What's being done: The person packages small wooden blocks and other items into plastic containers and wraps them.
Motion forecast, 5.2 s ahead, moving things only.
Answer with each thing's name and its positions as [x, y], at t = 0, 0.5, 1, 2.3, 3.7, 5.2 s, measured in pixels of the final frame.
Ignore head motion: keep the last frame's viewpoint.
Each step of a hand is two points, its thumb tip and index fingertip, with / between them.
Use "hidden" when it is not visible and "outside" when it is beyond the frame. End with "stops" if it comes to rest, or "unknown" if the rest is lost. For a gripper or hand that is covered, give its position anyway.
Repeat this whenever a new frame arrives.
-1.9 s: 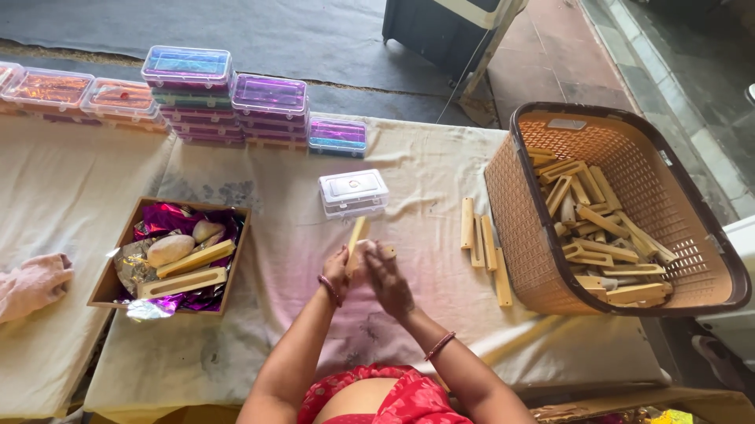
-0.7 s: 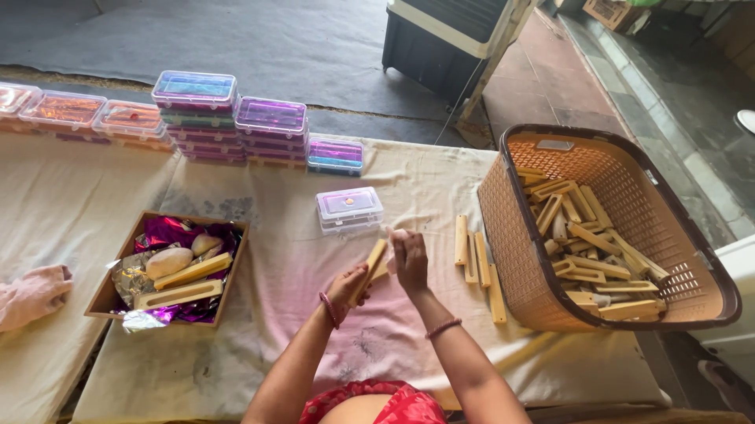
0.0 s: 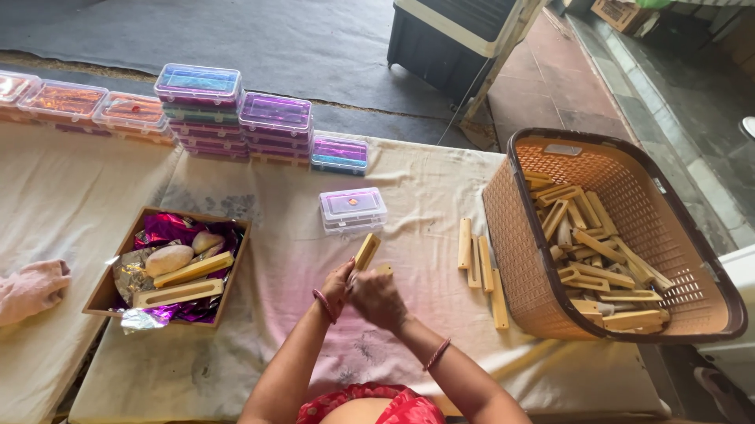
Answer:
slotted wooden block: [359, 263] [333, 270] [315, 281] stops
slotted wooden block: [380, 272] [349, 285] [355, 265] [372, 289] [371, 276] [376, 282]
small pink wiping cloth: [354, 280] [363, 272] [369, 283] [385, 258] [384, 255] [392, 247]
left hand: [351, 259]/[362, 263] [332, 264]/[331, 265] [349, 271]/[334, 258] [387, 295]/[378, 262] [369, 260]/[375, 251] [374, 269]/[385, 271]
right hand: [349, 290]/[356, 283] [363, 279]/[364, 264] [358, 279]/[359, 277] [390, 245]/[383, 240] [383, 252]/[389, 248] [399, 243]/[394, 235]

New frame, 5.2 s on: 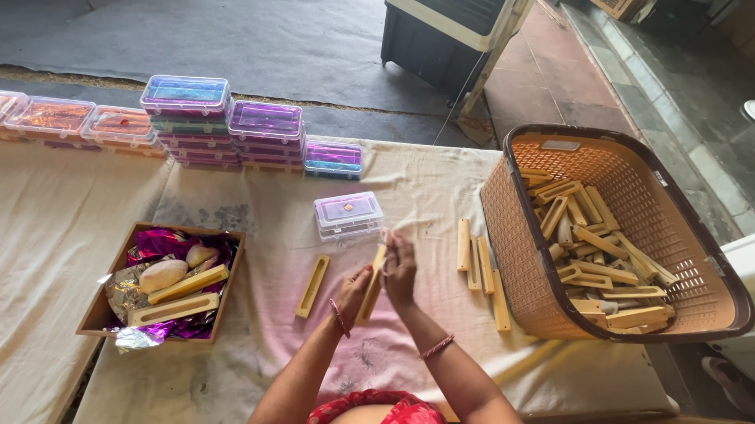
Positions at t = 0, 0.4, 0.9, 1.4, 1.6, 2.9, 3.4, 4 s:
slotted wooden block: [313, 286] [313, 286] [313, 286] [342, 272] [359, 294] [367, 277] [352, 276] [336, 282]
slotted wooden block: [372, 284] [354, 270] [353, 276] [346, 276] [343, 276] [343, 276] [336, 277] [329, 278]
small pink wiping cloth: [386, 249] [363, 282] [361, 281] [352, 270] [368, 246] [380, 250] [362, 260] [347, 286]
left hand: [369, 271]/[381, 273] [349, 255]/[356, 249] [347, 270]/[347, 263] [339, 265]/[344, 259] [362, 271]/[375, 268] [369, 273]/[374, 263] [347, 265]/[358, 262] [331, 271]/[331, 271]
right hand: [392, 245]/[387, 236] [359, 287]/[353, 277] [361, 283]/[356, 277] [352, 283]/[349, 273] [363, 259]/[366, 242] [386, 253]/[384, 239] [358, 270]/[357, 266] [341, 296]/[343, 276]

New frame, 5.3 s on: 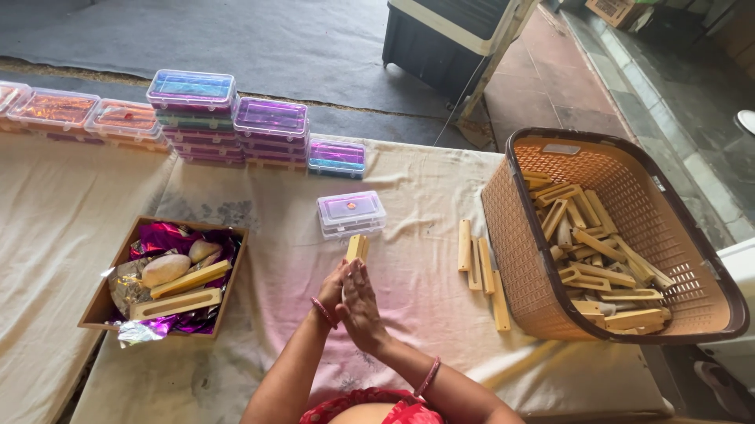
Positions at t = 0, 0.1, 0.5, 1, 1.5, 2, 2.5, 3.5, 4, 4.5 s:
slotted wooden block: [352, 261] [353, 262] [369, 275] [346, 255] [364, 277] [355, 281] [374, 276] [359, 281] [374, 279] [363, 279]
slotted wooden block: [360, 261] [363, 260] [375, 275] [349, 260] [365, 283] [356, 287] [376, 281] [360, 287] [377, 284] [364, 285]
small pink wiping cloth: hidden hidden hidden [358, 285] [383, 270] [363, 278] [376, 283] [369, 278] [343, 282] [383, 275]
left hand: [345, 263]/[356, 256] [346, 264]/[360, 258] [371, 266]/[378, 250] [347, 257]/[335, 240] [351, 294]/[341, 276] [337, 300]/[336, 279] stops
right hand: [344, 299]/[354, 262] [341, 300]/[342, 265] [382, 243]/[387, 225] [355, 281]/[358, 261] [387, 279]/[373, 269] [359, 280]/[362, 275] [334, 285]/[339, 270] [364, 291]/[363, 267] [331, 291]/[336, 269] [377, 287]/[382, 267]

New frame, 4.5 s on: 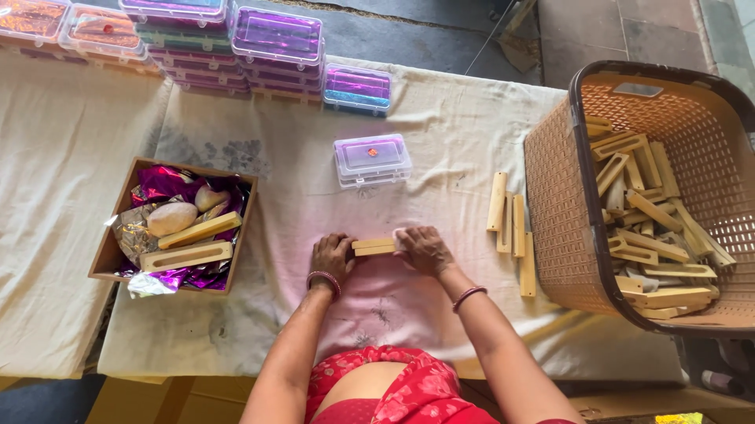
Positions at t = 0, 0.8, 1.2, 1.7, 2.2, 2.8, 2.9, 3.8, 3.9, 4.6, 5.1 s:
slotted wooden block: [380, 243] [382, 242] [399, 241] [389, 237] [388, 243] [388, 250] [383, 249] hidden hidden [380, 242] [388, 234]
slotted wooden block: [381, 250] [383, 249] [400, 248] [398, 239] [395, 245] [391, 253] [387, 253] hidden hidden [386, 252] [397, 237]
small pink wiping cloth: [402, 240] [403, 240] [431, 237] [365, 248] [401, 227] [414, 226] [408, 223] [402, 224] [401, 227] [404, 232] [365, 271]
left hand: [355, 260]/[354, 239] [354, 261]/[356, 239] [383, 261]/[383, 229] [372, 244]/[384, 243] [369, 241]/[383, 244] [377, 245]/[389, 247] [374, 243]/[385, 246] stops
right hand: [395, 252]/[401, 231] [394, 240]/[402, 231] [432, 226]/[433, 227] [365, 257]/[365, 231] [359, 247]/[364, 220] [408, 204]/[416, 211] [415, 198]/[410, 210] [360, 250]/[362, 225] [351, 269]/[355, 238] [403, 213]/[402, 203] [358, 256]/[371, 234]

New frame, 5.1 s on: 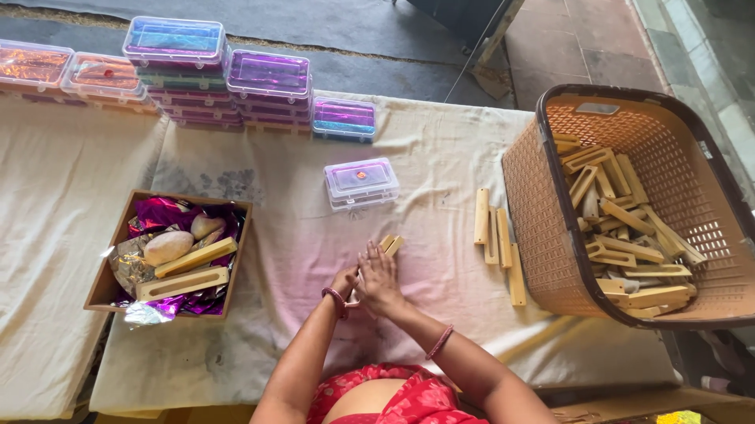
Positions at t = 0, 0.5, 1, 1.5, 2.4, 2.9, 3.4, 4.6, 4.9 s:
slotted wooden block: [377, 252] [366, 262] [358, 267] [371, 251] [370, 265] [379, 255] [377, 257] [372, 252] [364, 257]
slotted wooden block: [387, 254] [374, 265] [377, 259] [380, 254] [375, 269] [386, 257] [383, 260] [376, 259] [367, 264]
small pink wiping cloth: [356, 289] [374, 248] [362, 274] [359, 263] [380, 248] [370, 254] [374, 266] [350, 243] [382, 257]
left hand: [361, 261]/[372, 264] [357, 258]/[373, 262] [357, 258]/[369, 262] [358, 260]/[368, 264] [364, 260]/[375, 264] [362, 258]/[372, 267] [360, 263]/[370, 271] [348, 275]/[344, 253] [349, 281]/[345, 262]
right hand: [348, 274]/[360, 252] [371, 230]/[386, 208] [356, 251]/[362, 225] [352, 275]/[354, 263] [385, 241]/[380, 233] [373, 266]/[367, 252] [360, 288]/[353, 264] [366, 250]/[359, 239] [384, 251]/[380, 236]

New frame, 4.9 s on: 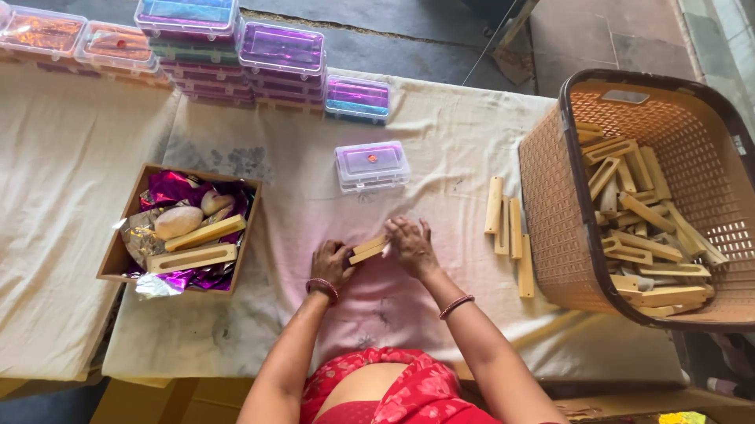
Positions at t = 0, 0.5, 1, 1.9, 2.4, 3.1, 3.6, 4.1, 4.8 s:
slotted wooden block: [372, 244] [363, 249] [389, 245] [342, 249] [365, 248] [371, 245] [371, 249] [373, 241] [352, 263]
slotted wooden block: [374, 251] [366, 256] [390, 250] [342, 257] [366, 256] [373, 253] [373, 254] [381, 246] [358, 267]
small pink wiping cloth: [389, 245] [373, 260] [353, 259] hidden hidden hidden [390, 250] hidden hidden
left hand: [356, 267]/[353, 248] [349, 266]/[347, 246] [355, 268]/[350, 248] [335, 260]/[334, 248] [328, 258]/[330, 246] [338, 260]/[333, 246] [357, 266]/[358, 238] [355, 250]/[361, 258] [351, 252]/[361, 259]
right hand: [393, 239]/[388, 223] [371, 255]/[360, 240] [360, 260]/[348, 242] [353, 264]/[346, 240] [341, 250]/[335, 241] [342, 256]/[336, 235] [391, 260]/[386, 238] [346, 265]/[347, 241] [350, 251]/[355, 221]

